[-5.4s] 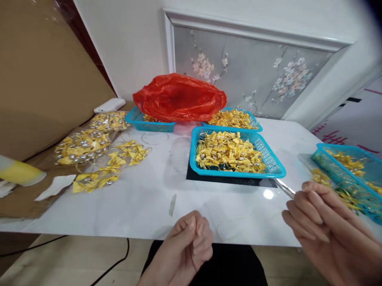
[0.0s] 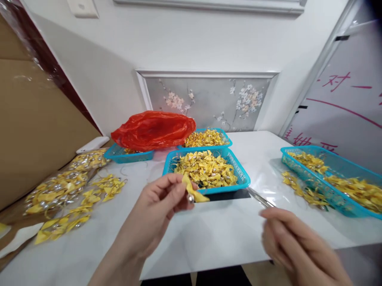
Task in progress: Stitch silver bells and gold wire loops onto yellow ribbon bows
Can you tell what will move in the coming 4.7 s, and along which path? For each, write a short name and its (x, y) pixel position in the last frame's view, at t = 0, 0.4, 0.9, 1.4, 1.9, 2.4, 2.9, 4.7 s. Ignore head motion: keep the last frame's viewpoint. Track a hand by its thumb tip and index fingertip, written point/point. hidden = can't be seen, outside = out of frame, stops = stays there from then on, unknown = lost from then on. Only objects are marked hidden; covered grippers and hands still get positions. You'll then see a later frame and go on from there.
yellow ribbon bow with silver bell and gold loop: (192, 191) (198, 255) (193, 249) (200, 252) (192, 238) stops
left hand: (187, 179)/(190, 187) (190, 230)/(199, 247) (200, 251)/(196, 235) (200, 239)/(205, 251) (189, 226)/(193, 231) (186, 230)/(190, 236) (192, 227)/(196, 236) (180, 226)/(183, 215)
right hand: (257, 225)/(246, 218) (205, 228)/(208, 242) (207, 230)/(207, 234) (200, 228)/(206, 244) (195, 240)/(198, 256) (200, 233)/(210, 254) (186, 247)/(192, 268) unknown

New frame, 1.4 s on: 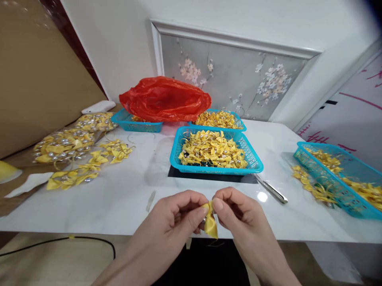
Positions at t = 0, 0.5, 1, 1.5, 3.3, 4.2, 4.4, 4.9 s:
yellow ribbon bow with silver bell and gold loop: (209, 218) (201, 206) (199, 207) (202, 206) (205, 205) (204, 214) (201, 218) (198, 222)
left hand: (211, 207)/(214, 219) (199, 195)/(202, 200) (194, 198)/(197, 204) (202, 196)/(204, 205) (192, 191)/(192, 184) unknown
right hand: (212, 197)/(214, 213) (205, 208)/(203, 223) (209, 202)/(216, 222) (195, 212)/(196, 232) unknown

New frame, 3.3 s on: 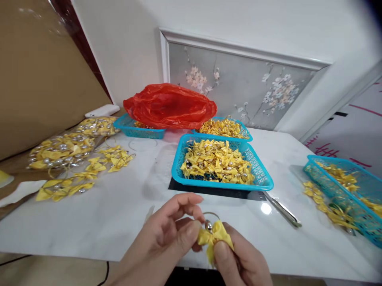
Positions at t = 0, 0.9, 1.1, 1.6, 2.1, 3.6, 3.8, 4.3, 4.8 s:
yellow ribbon bow with silver bell and gold loop: (214, 236) (213, 247) (209, 251) (204, 256) (203, 255) (200, 253) (195, 238) (193, 234) (196, 231)
sewing needle with yellow thread: hidden hidden hidden hidden hidden (232, 239) (223, 262) (205, 247) (207, 243)

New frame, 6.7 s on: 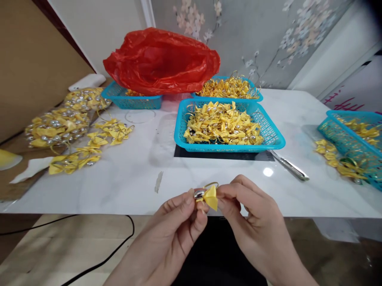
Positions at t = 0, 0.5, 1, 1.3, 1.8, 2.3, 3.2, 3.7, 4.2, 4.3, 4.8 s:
yellow ribbon bow with silver bell and gold loop: (208, 196) (210, 197) (212, 195) (211, 197) (213, 199) (214, 200) (211, 202) (210, 204) (210, 204) (210, 204) (206, 196)
sewing needle with yellow thread: (218, 195) (219, 197) (222, 197) (221, 199) hidden hidden hidden hidden hidden hidden (215, 203)
left hand: (195, 200)/(194, 194) (197, 204)/(196, 195) (200, 203)/(201, 196) (204, 201)/(200, 196) (202, 203)/(199, 197) (202, 203)/(200, 200) (201, 202)/(201, 199) (202, 200)/(200, 201) (204, 202)/(203, 202) (203, 201)/(204, 200) (210, 199)/(207, 186)
right hand: (221, 194)/(210, 201) (219, 197)/(210, 205) (220, 201)/(209, 206) (220, 204)/(208, 206) (220, 203)/(207, 205) (218, 203)/(209, 208) (218, 205)/(204, 204) (219, 204)/(204, 209) (218, 205)/(205, 207) (217, 206)/(205, 207) (216, 206)/(204, 202)

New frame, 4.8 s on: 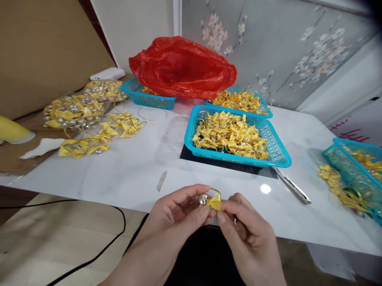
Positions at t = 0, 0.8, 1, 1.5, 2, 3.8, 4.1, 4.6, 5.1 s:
yellow ribbon bow with silver bell and gold loop: (212, 201) (215, 201) (217, 207) (223, 221) (214, 207) (208, 215) (218, 235) (224, 231) (224, 233)
sewing needle with yellow thread: (220, 209) hidden hidden hidden hidden (238, 269) (230, 253) (224, 256) (219, 259)
left hand: (217, 204)/(214, 190) (212, 205)/(216, 202) (218, 213)/(219, 203) (224, 225)/(225, 218) (216, 212)/(221, 212) (207, 216)/(204, 175) (219, 246)/(212, 192) (219, 229)/(211, 220) (225, 236)/(211, 215)
right hand: (220, 213)/(209, 206) (220, 214)/(212, 207) (223, 212)/(216, 214) (224, 215)/(218, 221) (236, 214)/(227, 210) (261, 236)/(250, 230) (231, 220)/(228, 239) (239, 220)/(237, 243) (239, 224)/(234, 245)

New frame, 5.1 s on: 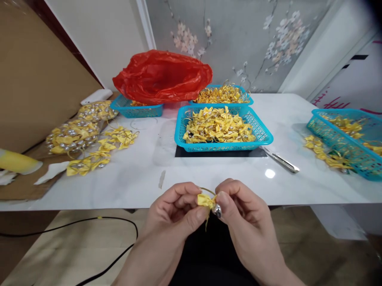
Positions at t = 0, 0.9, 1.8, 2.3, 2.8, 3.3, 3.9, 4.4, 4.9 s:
yellow ribbon bow with silver bell and gold loop: (209, 203) (210, 210) (210, 208) (186, 185) (200, 214) stops
sewing needle with yellow thread: (207, 222) hidden (215, 194) (216, 215) (218, 248) (203, 229) (199, 230) (205, 223) (206, 229)
left hand: (210, 205)/(198, 193) (203, 203)/(210, 203) (200, 205)/(203, 205) (179, 185)/(186, 184) (185, 212)/(197, 216) (191, 221)/(198, 218) (188, 216)/(197, 209) (187, 214)/(191, 207) (184, 213)/(190, 207)
right hand: (220, 193)/(220, 211) (217, 195)/(222, 214) (223, 195)/(217, 200) unknown

